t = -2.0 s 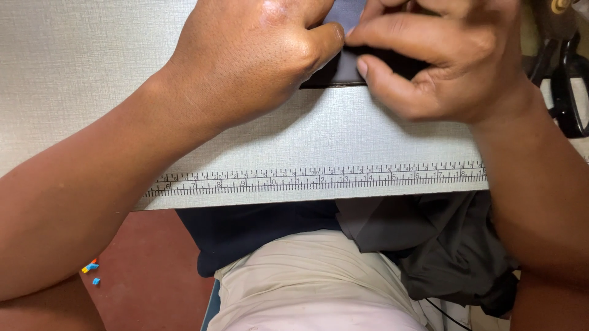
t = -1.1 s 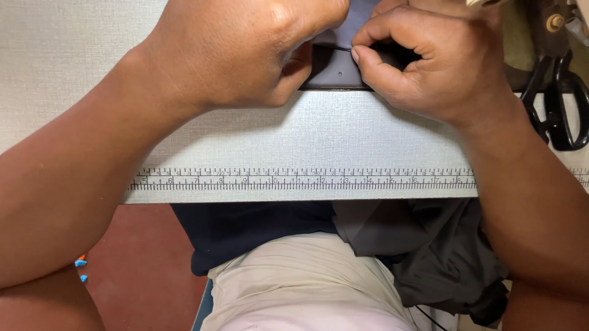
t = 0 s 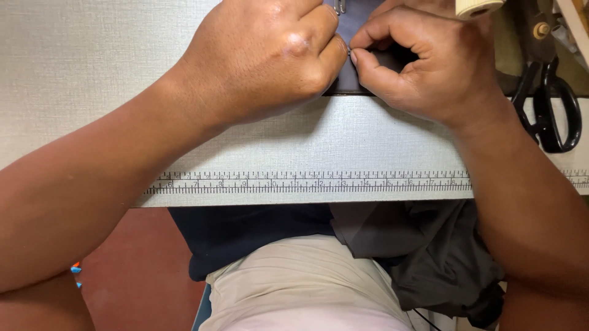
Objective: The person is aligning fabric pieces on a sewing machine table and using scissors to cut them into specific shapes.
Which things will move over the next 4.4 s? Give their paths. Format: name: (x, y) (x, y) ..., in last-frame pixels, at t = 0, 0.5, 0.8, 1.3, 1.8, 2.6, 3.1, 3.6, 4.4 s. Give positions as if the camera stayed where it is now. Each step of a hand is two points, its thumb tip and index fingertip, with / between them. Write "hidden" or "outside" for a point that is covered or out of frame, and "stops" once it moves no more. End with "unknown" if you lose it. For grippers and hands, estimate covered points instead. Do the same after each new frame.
left hand: (299, 22)/(300, 60) (311, 28)/(311, 52) (310, 36)/(310, 59) (301, 33)/(296, 56) (313, 27)/(298, 45) (315, 27)/(302, 53) (311, 31)/(298, 52) (319, 20)/(303, 55) (309, 34)/(308, 51)
right hand: (358, 38)/(361, 48) (360, 29)/(364, 35) (364, 47)/(363, 45) (354, 51)/(350, 49) (358, 57)/(350, 49) (353, 73)/(352, 58) (353, 41)/(356, 50) (353, 48)/(359, 53) (358, 41)/(359, 44)

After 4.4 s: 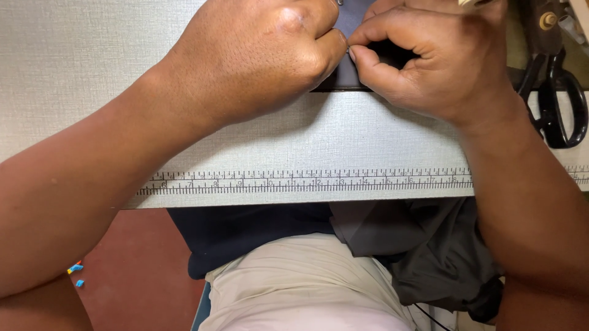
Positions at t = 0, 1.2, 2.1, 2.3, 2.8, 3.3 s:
gray fabric piece: (352, 17) (351, 12) (345, 7) (347, 6) (344, 8) (344, 2)
left hand: (306, 28)/(305, 45) (324, 41)/(291, 47) (321, 43)/outside (319, 31)/outside (313, 45)/outside (311, 36)/outside
right hand: (357, 35)/(357, 38) (352, 81)/(346, 52) (352, 78)/(345, 42) (355, 82)/(344, 49) (359, 91)/(346, 55) (358, 85)/(343, 48)

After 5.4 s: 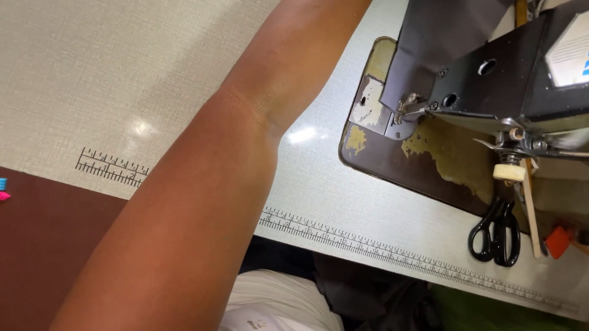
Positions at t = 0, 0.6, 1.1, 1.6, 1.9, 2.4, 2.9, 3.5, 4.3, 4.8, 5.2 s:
gray fabric piece: hidden hidden (137, 98) (103, 167) (111, 165) (148, 131) (302, 138) (266, 152) (317, 190) (316, 210) (315, 213)
black tailor scissors: (499, 211) (499, 211) (509, 221) (424, 290) (324, 277) (333, 292) outside (326, 295) outside outside outside

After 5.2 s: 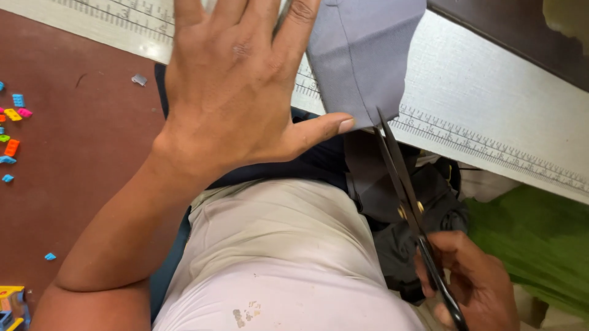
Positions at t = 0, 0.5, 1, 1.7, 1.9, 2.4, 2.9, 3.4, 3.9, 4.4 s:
gray fabric piece: (364, 51) (364, 47) (362, 41) (361, 26) (368, 13) (365, 4) outside (361, 11) outside outside
black tailor scissors: (416, 225) (405, 204) (402, 207) (407, 218) (399, 202) (390, 203) (386, 172) (389, 197) (385, 168) (377, 145)
left hand: (355, 116)/outside (356, 120)/outside (357, 121)/outside (363, 121)/outside (373, 118)/outside (366, 125)/outside (368, 124)/outside (344, 77)/outside (341, 93)/outside (340, 96)/outside
right hand: (429, 288)/(417, 251) (402, 274)/(405, 235) (404, 278)/(406, 234) (419, 280)/(413, 253) (403, 269)/(401, 234) (395, 272)/(398, 235) (387, 244)/(391, 212) (396, 269)/(394, 237) (382, 244)/(383, 209) (376, 222)/(380, 198)

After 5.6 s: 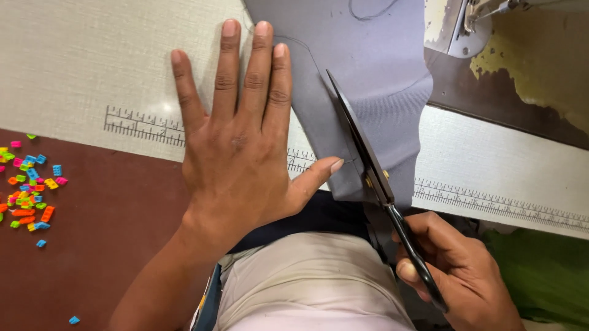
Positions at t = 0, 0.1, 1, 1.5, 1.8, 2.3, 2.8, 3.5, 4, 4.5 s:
gray fabric piece: (354, 78) (355, 80) (355, 58) (359, 56) (363, 46) (368, 29) (372, 24) (381, 21) (383, 15) hidden
black tailor scissors: (385, 195) (384, 197) (375, 158) (380, 155) (418, 131) (408, 102) (407, 98) (407, 90) (395, 90) (548, 183)
left hand: (344, 161)/(283, 43) (346, 161)/(283, 43) (350, 159)/(286, 40) (343, 147)/(281, 29) unknown
right hand: (401, 263)/(392, 245) (404, 263)/(397, 250) (383, 221)/(397, 227) (395, 201)/(408, 215) (479, 170)/(454, 174) (458, 145)/(464, 143) (455, 141)/(464, 138) (459, 126)/(459, 129) (448, 133)/(443, 132) (563, 241)/(548, 208)

